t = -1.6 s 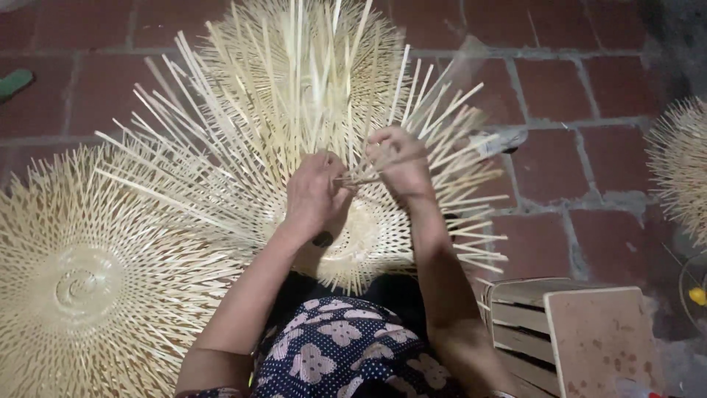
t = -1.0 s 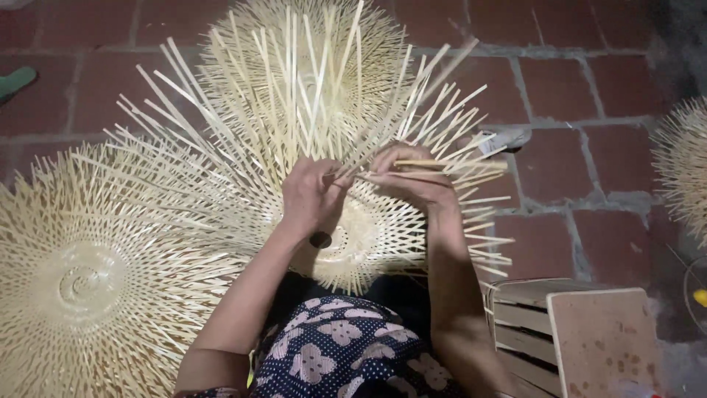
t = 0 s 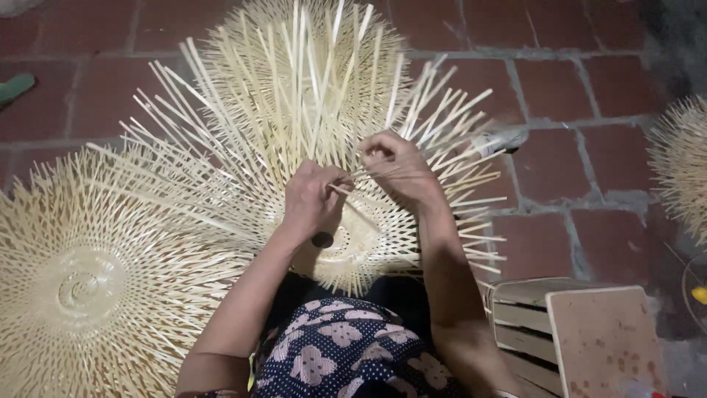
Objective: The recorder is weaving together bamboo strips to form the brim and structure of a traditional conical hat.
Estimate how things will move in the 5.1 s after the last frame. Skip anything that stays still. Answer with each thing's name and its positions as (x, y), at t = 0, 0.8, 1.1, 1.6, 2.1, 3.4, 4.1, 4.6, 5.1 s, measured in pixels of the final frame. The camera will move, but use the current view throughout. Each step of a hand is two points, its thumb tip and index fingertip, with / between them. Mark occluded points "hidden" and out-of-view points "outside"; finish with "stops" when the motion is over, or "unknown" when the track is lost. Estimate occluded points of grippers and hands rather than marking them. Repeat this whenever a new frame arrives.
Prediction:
partly woven bamboo hat with center hole: (329, 205) (335, 204) (335, 203) (336, 205) (334, 202) (340, 208) (338, 209) (348, 213) (345, 211)
left hand: (346, 184)/(347, 184) (357, 183)/(352, 183) (355, 185)/(352, 181) (356, 188)/(355, 184) (352, 175)/(344, 175) (357, 192)/(351, 187) (352, 182)/(344, 175) (370, 196)/(367, 191) (367, 188)/(361, 187)
right hand: (365, 157)/(363, 147) (367, 153)/(374, 128) (366, 161)/(366, 163) (357, 166)/(351, 155) (362, 156)/(355, 149) (375, 149)/(377, 140) (383, 184)/(381, 173) (387, 157)/(389, 153) (371, 168)/(373, 164)

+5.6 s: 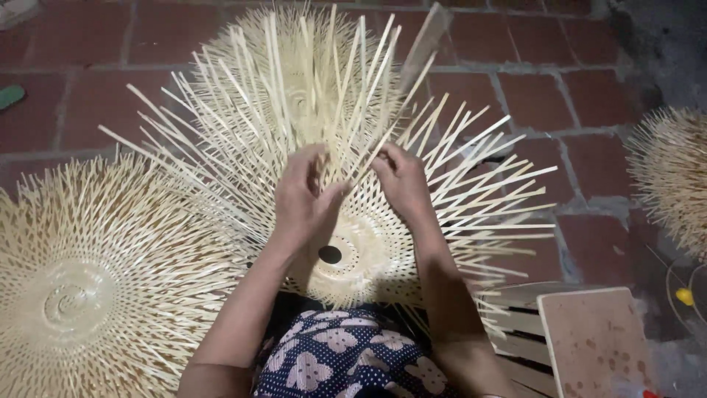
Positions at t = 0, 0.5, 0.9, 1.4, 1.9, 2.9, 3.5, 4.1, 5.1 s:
partly woven bamboo hat with center hole: (338, 219) (341, 216) (340, 213) (341, 217) (343, 216) (346, 214) (347, 213) (352, 215) (375, 156)
left hand: (350, 187)/(333, 164) (345, 196)/(334, 190) (352, 196)/(344, 181) (359, 196)/(350, 179) (358, 192)/(349, 189) (361, 188)/(358, 187) (358, 188)/(344, 189) (364, 190)/(361, 189) (334, 134)/(329, 137)
right hand: (372, 162)/(371, 155) (381, 153)/(386, 141) (370, 154)/(379, 148) (375, 167)/(372, 162) (369, 172)/(371, 165) (373, 165)/(376, 159) (376, 171)/(377, 159) (363, 170)/(364, 160) (419, 111)/(412, 118)

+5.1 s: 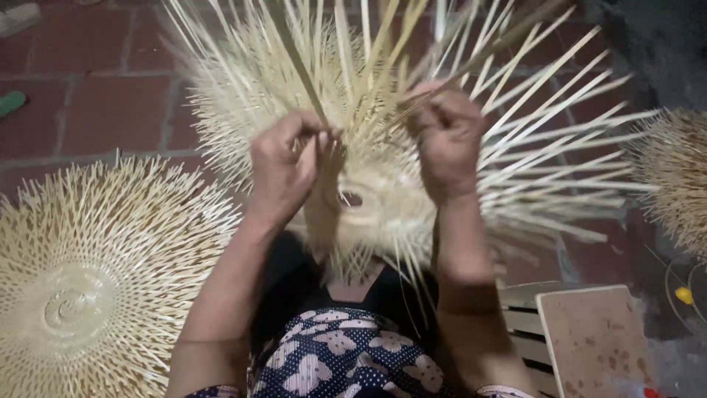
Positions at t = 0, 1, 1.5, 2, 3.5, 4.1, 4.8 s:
partly woven bamboo hat with center hole: (370, 155) (335, 222) (338, 220) (336, 221) (342, 226) stops
left hand: (330, 134)/(325, 137) (356, 207)/(344, 185) (342, 199)/(351, 197) (351, 199)/(344, 196) (351, 202)/(358, 199) (349, 193)/(344, 192) (350, 195)/(349, 194)
right hand: (411, 109)/(405, 116) (379, 164)/(374, 153) (352, 177)/(358, 171) (363, 164)/(374, 140) (364, 174)/(371, 177) (363, 181)/(366, 179) (349, 177)/(352, 167)

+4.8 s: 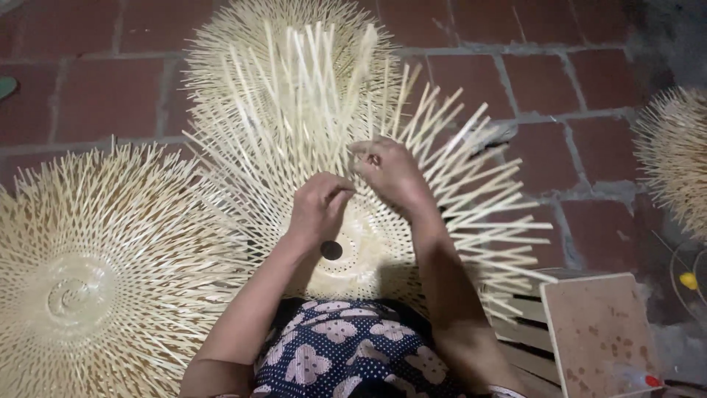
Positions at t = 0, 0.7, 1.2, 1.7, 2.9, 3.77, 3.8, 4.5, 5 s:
partly woven bamboo hat with center hole: (344, 218) (344, 215) (345, 216) (348, 215) (354, 217) stops
left hand: (353, 187)/(352, 186) (349, 182)/(335, 162) (348, 188)/(332, 162) (358, 186)/(349, 184) (362, 185)/(358, 185) (369, 194)/(363, 192) (366, 192)/(361, 190) (366, 190)/(365, 190) (362, 185)/(355, 186)
right hand: (351, 168)/(355, 158) (365, 158)/(366, 158) (370, 155)/(374, 146) (378, 160)/(381, 146) (363, 166)/(365, 157) (375, 157)/(381, 156) (373, 160)/(379, 159) (360, 170)/(363, 158) (376, 178)/(374, 166)

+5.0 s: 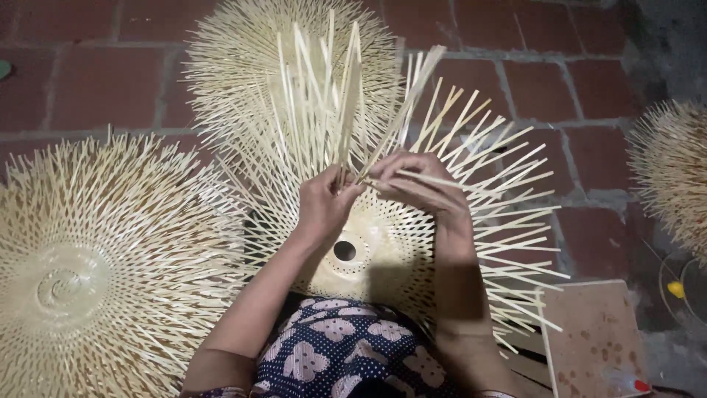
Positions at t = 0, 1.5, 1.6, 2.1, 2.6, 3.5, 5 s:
partly woven bamboo hat with center hole: (357, 219) (364, 218) (367, 216) (404, 92) (336, 209) (329, 211) (330, 214)
left hand: (363, 186)/(355, 187) (358, 178)/(347, 162) (342, 165)/(326, 146) (354, 119)/(343, 114) (354, 189)/(339, 159) (351, 189)/(344, 181) (347, 191)/(340, 188)
right hand: (377, 179)/(376, 168) (373, 156)/(373, 160) (373, 154)/(375, 158) (435, 87)/(421, 86) (382, 161)/(390, 147) (358, 182)/(362, 179) (358, 180)/(361, 176)

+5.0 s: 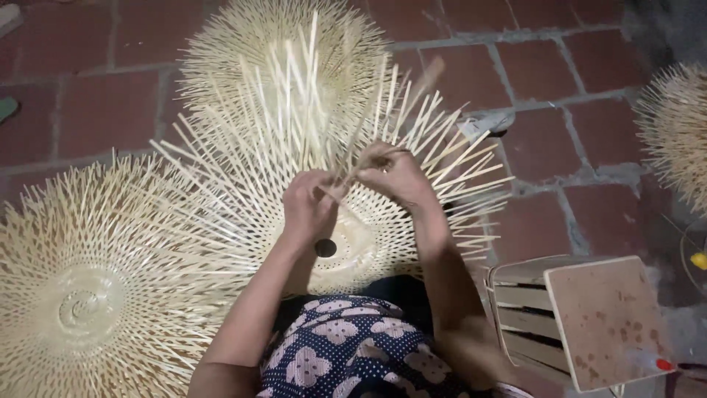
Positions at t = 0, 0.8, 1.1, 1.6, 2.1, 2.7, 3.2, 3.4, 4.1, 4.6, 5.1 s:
left hand: (345, 190)/(338, 188) (344, 191)/(345, 186) (357, 193)/(353, 192) (354, 190)/(352, 190) (347, 184)/(336, 184) (340, 177)/(317, 167) (348, 191)/(336, 175) (356, 189)/(347, 183) (355, 190)/(347, 189) (356, 190)/(355, 188) (348, 184)/(342, 182)
right hand: (354, 179)/(358, 174) (356, 166)/(360, 157) (346, 164)/(352, 149) (356, 163)/(354, 155) (371, 181)/(366, 175) (365, 158)/(366, 155) (370, 152)/(375, 145) (364, 164)/(364, 159) (366, 153)/(374, 126) (361, 162)/(374, 163) (359, 175)/(361, 169)

